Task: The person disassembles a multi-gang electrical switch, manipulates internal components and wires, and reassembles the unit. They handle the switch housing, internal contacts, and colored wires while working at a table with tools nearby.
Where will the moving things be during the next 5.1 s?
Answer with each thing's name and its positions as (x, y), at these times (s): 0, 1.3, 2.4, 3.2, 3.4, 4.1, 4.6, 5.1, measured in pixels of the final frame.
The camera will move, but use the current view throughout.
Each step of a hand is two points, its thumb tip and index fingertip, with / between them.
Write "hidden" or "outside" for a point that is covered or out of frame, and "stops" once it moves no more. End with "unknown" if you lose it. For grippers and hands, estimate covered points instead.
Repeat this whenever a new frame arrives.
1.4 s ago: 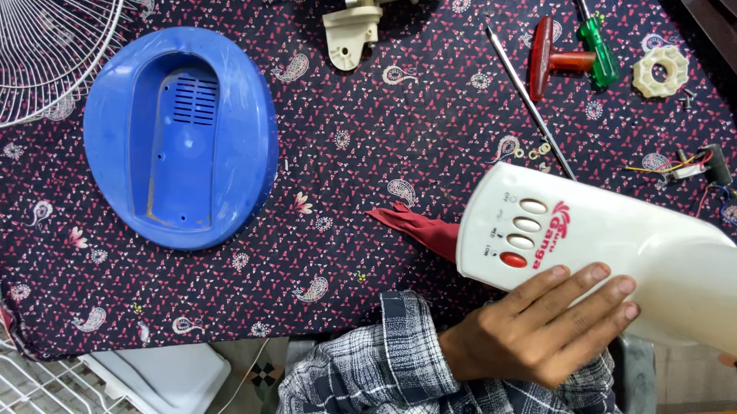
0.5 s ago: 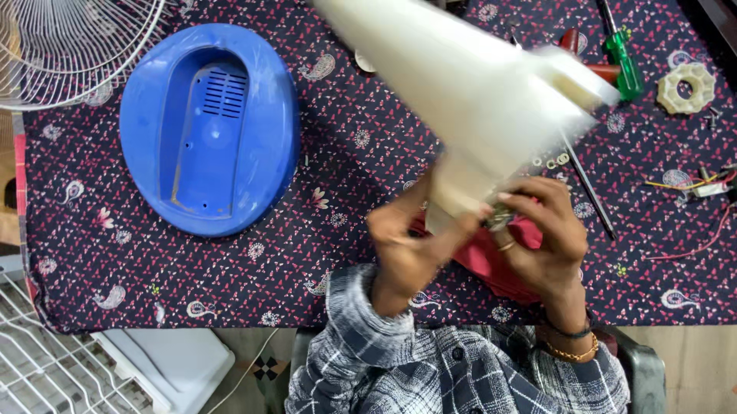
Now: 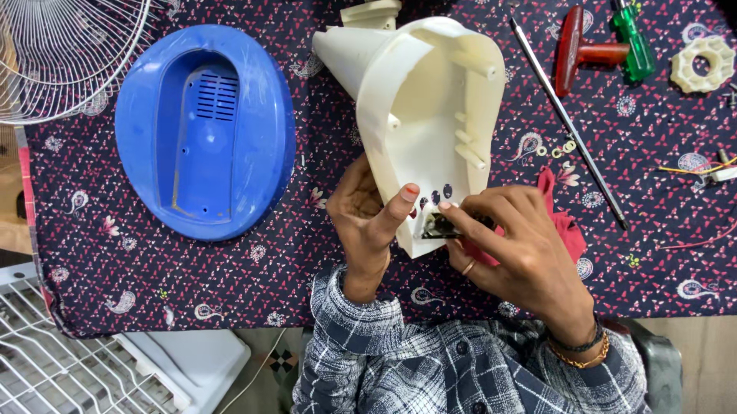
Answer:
white plastic fan stand housing: (420, 115) (310, 184) (310, 184) (310, 184) (310, 184) (350, 91) (384, 32) (378, 32)
four-button switch assembly: (451, 223) (464, 307) (440, 292) (436, 274) (428, 269) (458, 236) (440, 145) (413, 126)
left hand: (410, 188)/(394, 152) (436, 302)/(438, 281) (430, 294)/(422, 261) (421, 266)/(422, 255) (424, 278)/(413, 250) (363, 169)/(285, 132) (386, 115)/(389, 105) (383, 126)/(384, 119)
right hand: (454, 247)/(444, 206) (469, 334)/(459, 278) (444, 327)/(430, 263) (474, 320)/(469, 256) (452, 305)/(448, 252) (465, 260)/(476, 213) (457, 160)/(446, 125) (436, 141)/(414, 112)

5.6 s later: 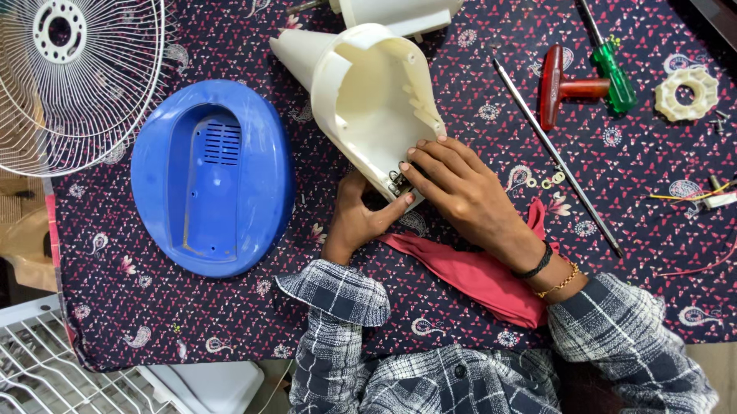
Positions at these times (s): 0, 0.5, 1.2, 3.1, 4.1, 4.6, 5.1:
white plastic fan stand housing: (368, 101) (377, 96) (353, 98) (364, 86) stops
four-button switch assembly: (409, 175) (411, 174) (482, 144) (519, 149) (482, 156) (480, 162) (480, 162)
black capacitor with colored wires: hidden hidden outside hidden (533, 246) (530, 233) (489, 240)
left hand: (407, 199)/(396, 173) (412, 199)/(397, 169) (388, 195)/(372, 162) (409, 193)/(410, 180) (467, 169)/(468, 157) (493, 240)/(511, 202) (466, 228)/(473, 222)
right hand: (427, 189)/(407, 162) (427, 187)/(410, 162) (495, 166)/(500, 138) unknown

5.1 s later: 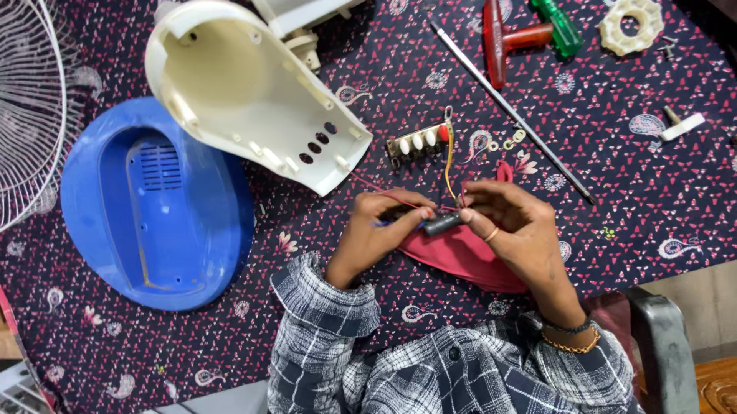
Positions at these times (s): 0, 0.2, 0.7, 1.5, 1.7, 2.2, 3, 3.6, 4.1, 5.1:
four-button switch assembly: (420, 143) (420, 143) (420, 143) (420, 143) (428, 141) (421, 118) (435, 135) (426, 144) stops
black capacitor with colored wires: (443, 223) (444, 231) (437, 230) (427, 221) (427, 224) (426, 224) (426, 218) hidden hidden hidden
left hand: (424, 211)/(431, 203) (427, 221)/(434, 211) (415, 214)/(424, 203) (403, 197)/(375, 160) (423, 160)/(428, 118) (430, 128)/(435, 93) (437, 137)/(433, 103) (459, 248)/(474, 235) (514, 299)/(493, 298) (481, 286)/(479, 280)
right hand: (467, 217)/(469, 190) (469, 213)/(466, 191) (458, 193)/(450, 180) (457, 167)/(453, 154) (455, 171)/(455, 156) (464, 166)/(470, 159) (461, 168)/(465, 163) (468, 259)/(461, 243) (492, 295)/(503, 276) (478, 311)/(477, 298)

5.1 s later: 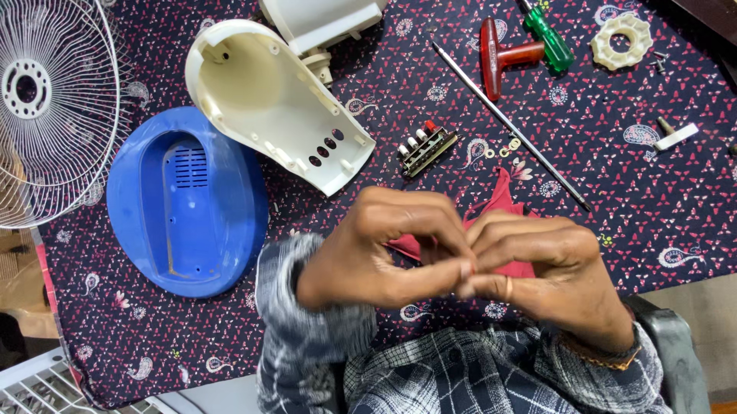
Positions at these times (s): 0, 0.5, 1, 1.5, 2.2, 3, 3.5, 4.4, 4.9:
four-button switch assembly: (426, 149) (426, 149) (426, 149) (426, 149) (449, 163) (441, 155) (440, 155) (445, 162) (446, 159)
black capacitor with colored wires: hidden (450, 272) (439, 254) (445, 258) (485, 265) (481, 247) stops
left hand: (468, 261)/(466, 255) (448, 263)/(462, 236) (417, 228)/(422, 208) (404, 224)/(398, 229) (450, 173)/(445, 140) (440, 160)/(435, 134) (442, 161)/(438, 135) (444, 171)/(439, 141) (455, 195)/(463, 182)
right hand: (468, 289)/(468, 278) (461, 271)/(464, 255) (454, 257)/(458, 242) (459, 266)/(464, 252) (506, 210)/(503, 199) (464, 176)/(465, 173) (465, 177)/(466, 176) (472, 179)/(471, 176) (466, 204)/(462, 197)

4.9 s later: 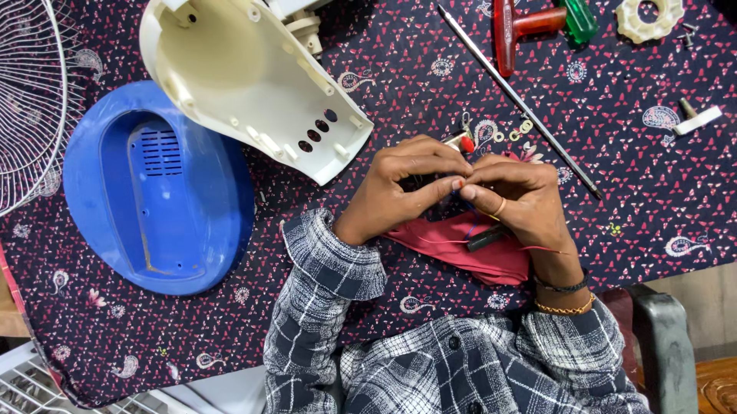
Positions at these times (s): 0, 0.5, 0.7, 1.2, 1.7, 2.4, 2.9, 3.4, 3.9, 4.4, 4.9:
black capacitor with colored wires: (486, 238) (473, 239) (469, 232) (479, 227) (474, 240) (485, 230) stops
left hand: (458, 184)/(468, 170) (464, 200)/(468, 181) (484, 206)/(481, 163) (494, 207)/(490, 155) (487, 212)/(490, 199) (480, 206)/(480, 200) (488, 207)/(487, 197) (475, 194)/(473, 187) (477, 198)/(476, 189) (474, 202)/(479, 193) (471, 208)/(477, 198)
right hand: (468, 191)/(463, 183) (489, 186)/(494, 166) (497, 193)/(510, 185) (519, 175)/(524, 174) (525, 176)/(517, 176) (512, 214)/(509, 190) (519, 182)/(517, 212) (520, 189)/(503, 165) (510, 197)/(497, 179) (499, 199)/(491, 187) (519, 177)/(520, 164)

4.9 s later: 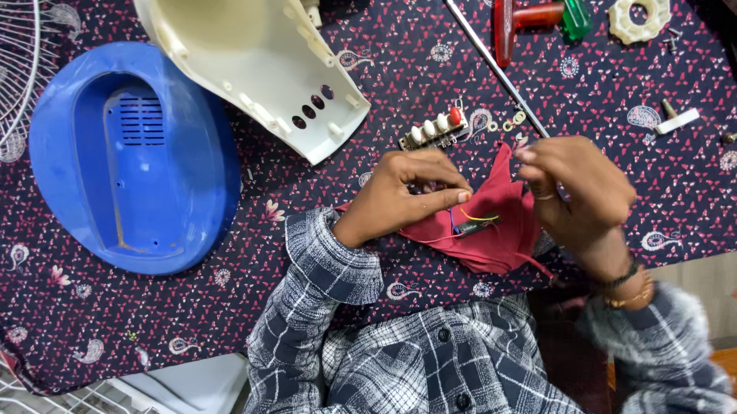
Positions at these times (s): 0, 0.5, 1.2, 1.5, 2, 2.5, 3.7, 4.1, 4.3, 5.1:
left hand: (462, 201)/(467, 192) (448, 174)/(451, 134) (428, 147)/(423, 110) stops
right hand: (509, 171)/(511, 158) (468, 184)/(467, 173) (470, 154)/(471, 145) (464, 147)/(467, 148) (452, 143)/(467, 152) (451, 144)/(464, 150) (455, 145)/(462, 136) (450, 150)/(461, 136) (454, 148)/(466, 127) (457, 154)/(465, 131)

